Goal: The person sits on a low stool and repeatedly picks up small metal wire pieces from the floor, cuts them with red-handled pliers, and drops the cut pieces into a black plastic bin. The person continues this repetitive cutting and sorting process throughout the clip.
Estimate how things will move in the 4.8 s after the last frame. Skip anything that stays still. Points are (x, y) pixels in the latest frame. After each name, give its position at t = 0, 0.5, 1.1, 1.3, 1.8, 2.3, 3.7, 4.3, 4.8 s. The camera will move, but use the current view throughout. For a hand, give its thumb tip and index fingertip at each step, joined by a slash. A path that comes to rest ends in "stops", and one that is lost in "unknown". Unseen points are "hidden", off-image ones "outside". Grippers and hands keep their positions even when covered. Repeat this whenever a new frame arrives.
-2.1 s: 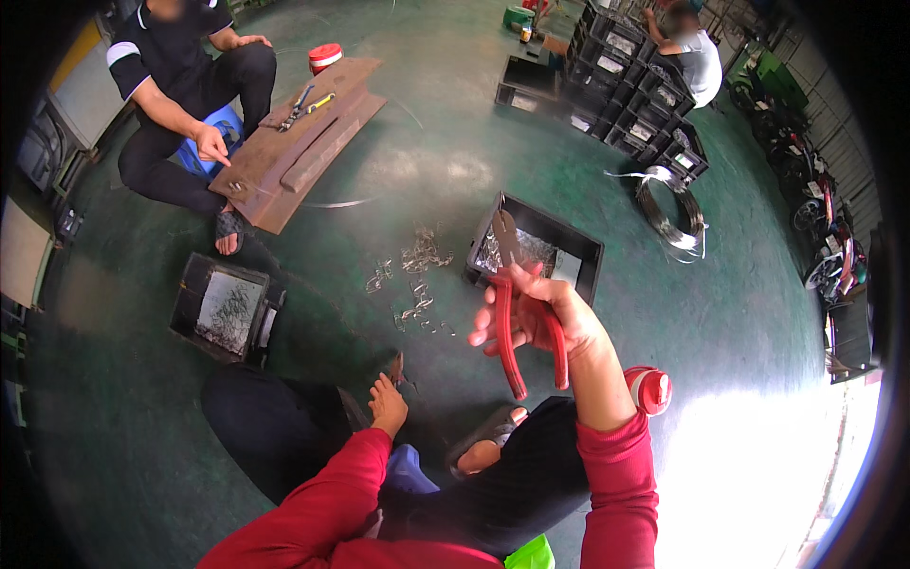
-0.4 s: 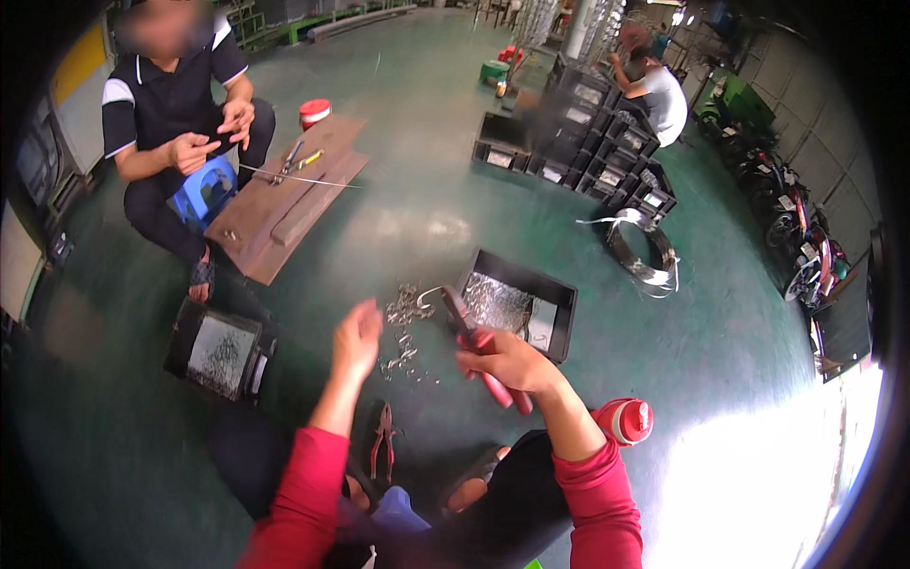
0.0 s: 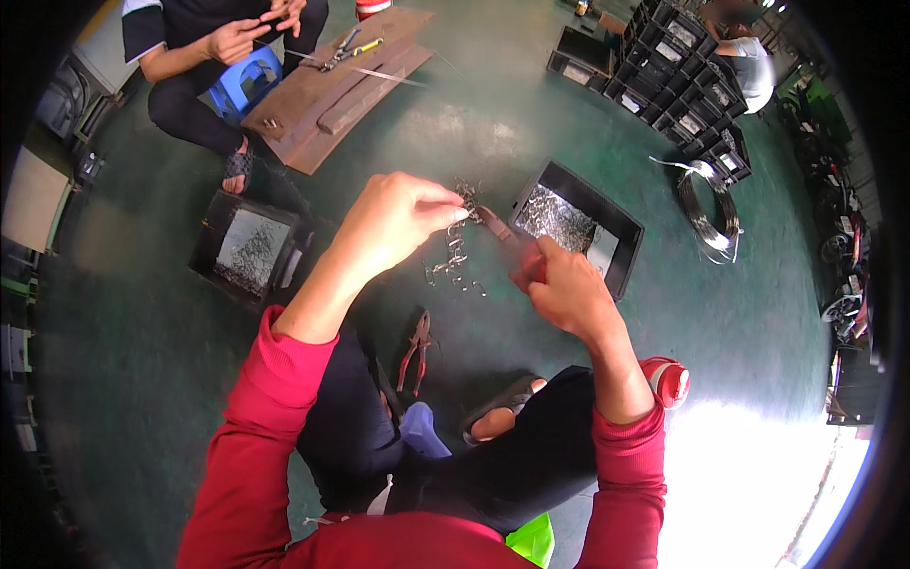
red-handled cutting pliers: (523, 256) (525, 238) (493, 229) (500, 228) (488, 217) (485, 211) (572, 231) (538, 203) (530, 205)
red and black combination pliers: (418, 347) (418, 347) (418, 347) (418, 347) (418, 347) (418, 347) (458, 266) (462, 199) (467, 195)
bent metal wire hook: (468, 211) (437, 153) (403, 122) (421, 124) (453, 120) (459, 130) (554, 151) (517, 120) (514, 126)
left hand: (455, 211)/(453, 199) (433, 161)/(442, 159) (407, 125)/(413, 120) (410, 124)/(417, 121) (422, 128)/(429, 126) (434, 133)/(439, 128) (460, 296)/(460, 277) (464, 245)/(466, 201) (468, 243)/(468, 203)
right hand: (520, 279)/(536, 263) (500, 252)/(506, 238) (463, 247)/(470, 235) (468, 239)/(474, 227) (458, 223)/(465, 228) (457, 213)/(462, 218) (545, 222)/(544, 243) (510, 194)/(515, 217) (503, 199)/(509, 213)

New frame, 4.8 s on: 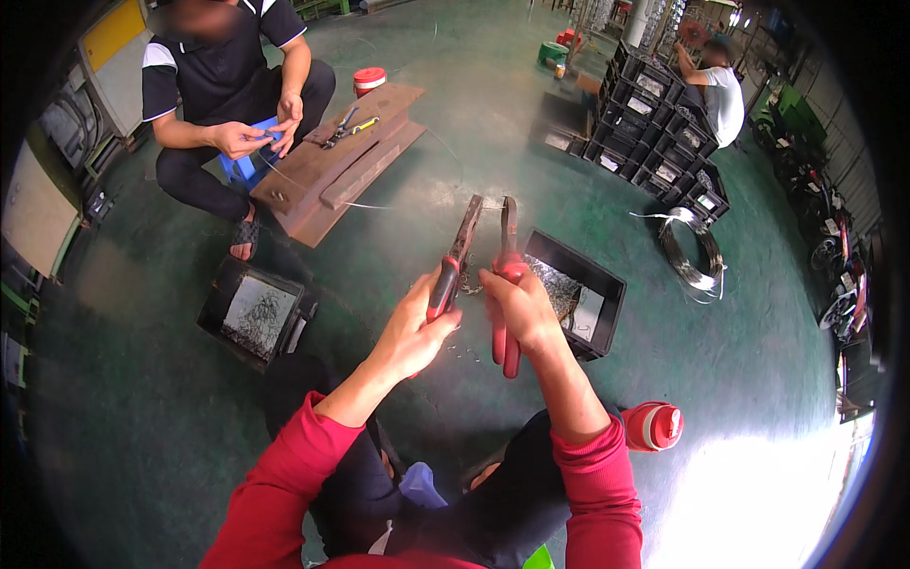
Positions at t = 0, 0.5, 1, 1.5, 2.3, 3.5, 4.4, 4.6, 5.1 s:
red-handled cutting pliers: (509, 276) (510, 270) (510, 259) (560, 284) (620, 303) (620, 366) (611, 354) (588, 326) (534, 331)
red and black combination pliers: (451, 273) (451, 274) (450, 278) (449, 327) (422, 408) (425, 415) stops
bent metal wire hook: (492, 208) (485, 209) (515, 217) (537, 223) (609, 255) hidden hidden hidden hidden
bent metal wire hook: hidden hidden hidden hidden hidden hidden (511, 303) (517, 247) (469, 255)
left hand: (457, 312)/(456, 278) (455, 323)/(448, 267) (452, 332)/(446, 271) (451, 370)/(445, 329) (427, 429)/(409, 400) (558, 251)/(539, 227) (506, 308)/(507, 311) (512, 261)/(523, 264) (447, 268)/(462, 248)
right hand: (485, 273)/(492, 285) (491, 268)/(519, 266) (498, 264)/(522, 261) (535, 273)/(548, 284) (603, 298)/(607, 300) (626, 386)/(620, 360) (613, 374)/(602, 345) (591, 358)/(578, 323) (515, 348)/(517, 335)

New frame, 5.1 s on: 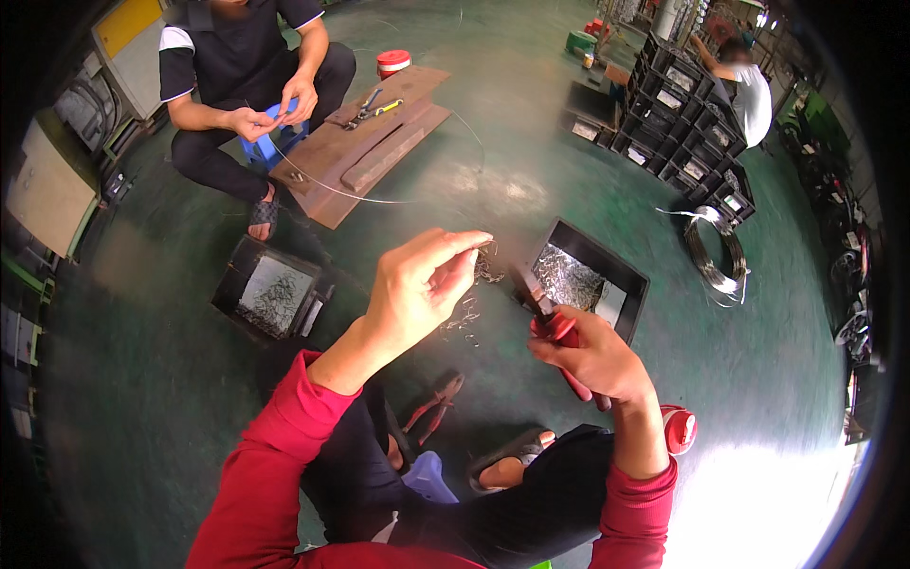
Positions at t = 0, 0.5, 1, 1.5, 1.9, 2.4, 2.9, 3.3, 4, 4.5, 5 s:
red-handled cutting pliers: (555, 327) (524, 320) (528, 315) (531, 315) (532, 317) (532, 322) (537, 336) (535, 337) (536, 325) (517, 323) (512, 329)
bent metal wire hook: (491, 243) (472, 241) (473, 249) (473, 271) (474, 271) (480, 268) (485, 277) (483, 280) (491, 275) (477, 273) (469, 290)
left hand: (467, 257)/(483, 236) (445, 256)/(465, 235) (454, 254)/(473, 239) (453, 273)/(484, 268) (454, 272)/(483, 271) (463, 273)/(491, 266) (472, 277)/(502, 277) (469, 281)/(499, 279) (474, 285)/(497, 279) (469, 282)/(494, 281) (462, 297)/(479, 286)
right hand: (533, 344)/(536, 329) (498, 335)/(506, 333) (504, 334)/(518, 327) (522, 326)/(538, 316) (524, 316)/(541, 304) (517, 339)/(529, 323) (511, 352)/(521, 340) (511, 352)/(524, 341) (512, 327)/(532, 322) (517, 335)/(525, 311) (520, 343)/(524, 321)

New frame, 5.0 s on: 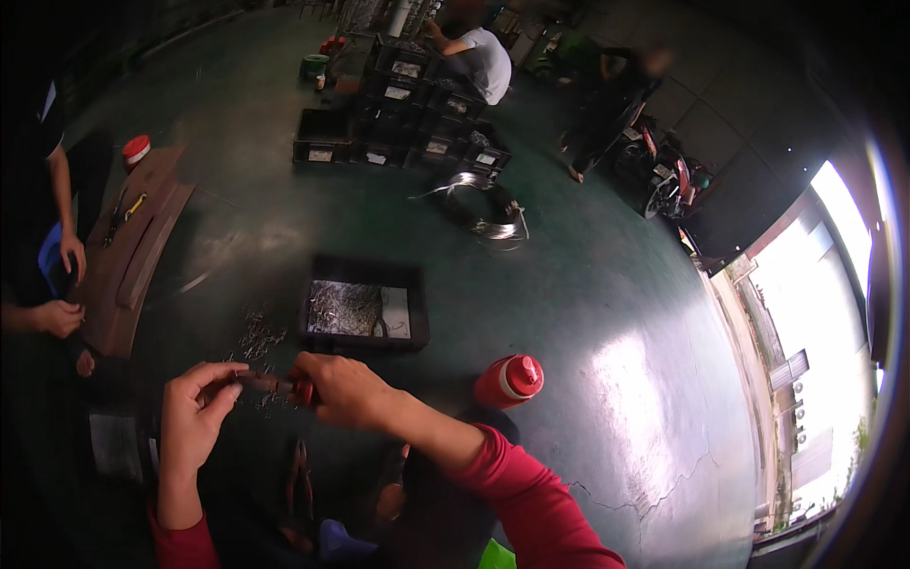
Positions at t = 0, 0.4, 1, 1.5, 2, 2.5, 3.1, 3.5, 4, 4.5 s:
red-handled cutting pliers: (296, 388) (318, 383) (374, 399) (366, 397) (329, 365) (312, 371) (317, 376) stops
bent metal wire hook: (239, 376) (247, 348) (258, 341) (239, 327) (233, 334) (230, 344) (235, 346) (255, 349) (257, 350) (264, 354)
left hand: (234, 387)/(242, 369) (235, 351)/(242, 345) (240, 339)/(251, 336) (226, 336)/(234, 327) (221, 342)/(227, 341) (227, 356)/(238, 349) (227, 361)/(225, 338) (237, 363)/(244, 347) (240, 360)/(250, 348) (248, 367)/(264, 356)
right hand: (310, 397)/(302, 376) (336, 396)/(323, 375) (369, 411)/(371, 392) (359, 409)/(365, 389) (327, 389)/(326, 368) (304, 394)/(301, 378) (316, 402)/(304, 382) (314, 401)/(303, 384) (309, 402)/(303, 386) (307, 402)/(314, 391)

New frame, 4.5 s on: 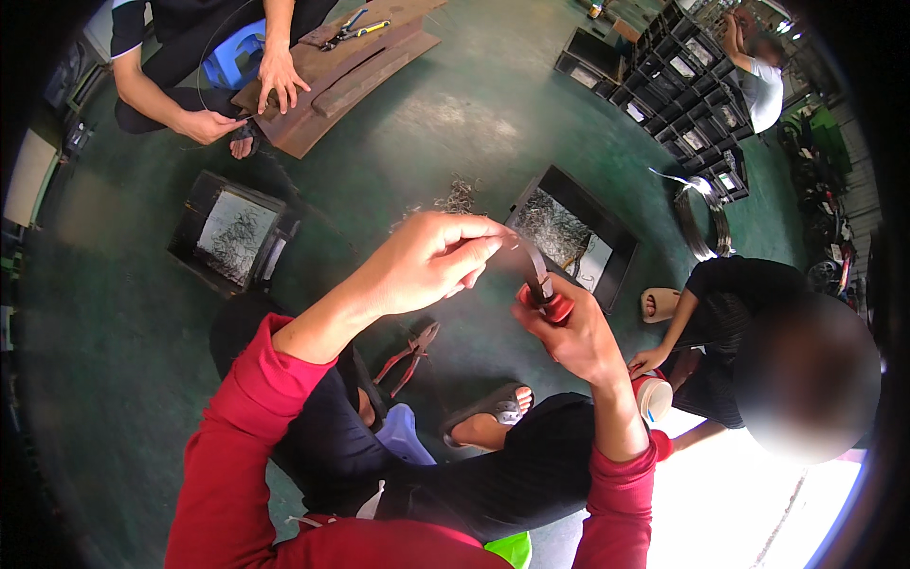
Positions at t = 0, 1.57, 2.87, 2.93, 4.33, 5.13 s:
red-handled cutting pliers: (549, 300) (555, 366) (563, 409) (563, 409) (563, 400) (577, 412)
bent metal wire hook: (509, 240) (530, 235) hidden hidden hidden hidden
left hand: (494, 246)/(512, 244) (525, 233)/(518, 232) (428, 257)/(425, 253) (421, 253)/(420, 249) (434, 285)/(435, 281) (439, 290)/(441, 287)
right hand: (518, 314)/(528, 306) (559, 375)/(564, 356) (564, 415)/(568, 396) (565, 414)/(567, 395) (546, 406)/(568, 380) (583, 417)/(581, 394)

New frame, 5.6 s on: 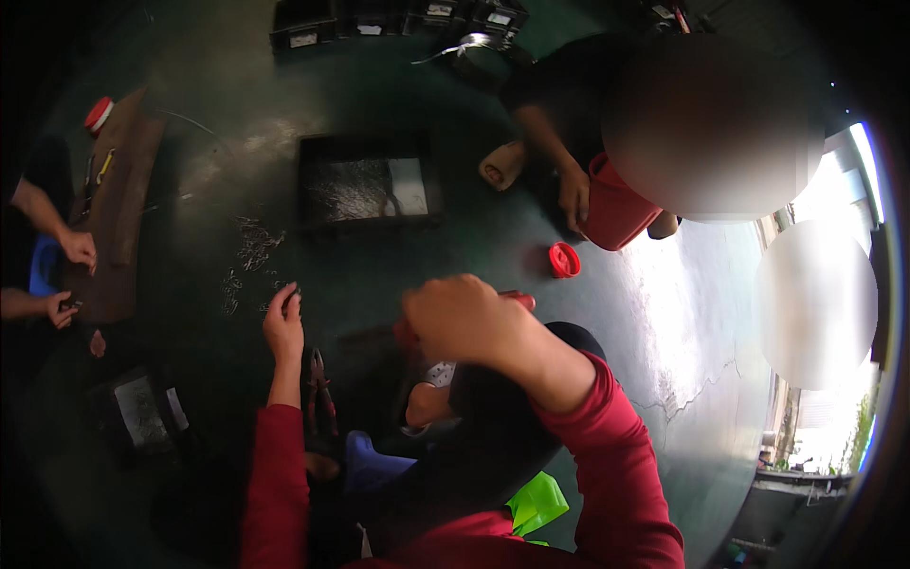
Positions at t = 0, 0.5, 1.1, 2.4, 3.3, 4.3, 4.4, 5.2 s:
red-handled cutting pliers: (412, 331) (359, 290) (349, 304) (360, 309) (374, 294) (376, 293) (376, 295) (349, 319)
bent metal wire hook: (294, 292) (248, 317) (252, 299) (277, 294) (303, 289) (308, 284) (307, 284) (244, 288)
left hand: (297, 294)/(296, 285) (242, 305)/(257, 301) (242, 308)/(254, 290) (255, 308)/(272, 289) (274, 318)/(291, 289) (291, 312)/(301, 290) (291, 311)/(301, 289) (239, 296)/(248, 277)
right hand: (428, 345)/(434, 323) (349, 325)/(358, 301) (337, 342)/(339, 320) (345, 340)/(352, 321) (351, 318)/(363, 297) (351, 307)/(365, 293) (351, 308)/(365, 291) (330, 349)/(339, 347)

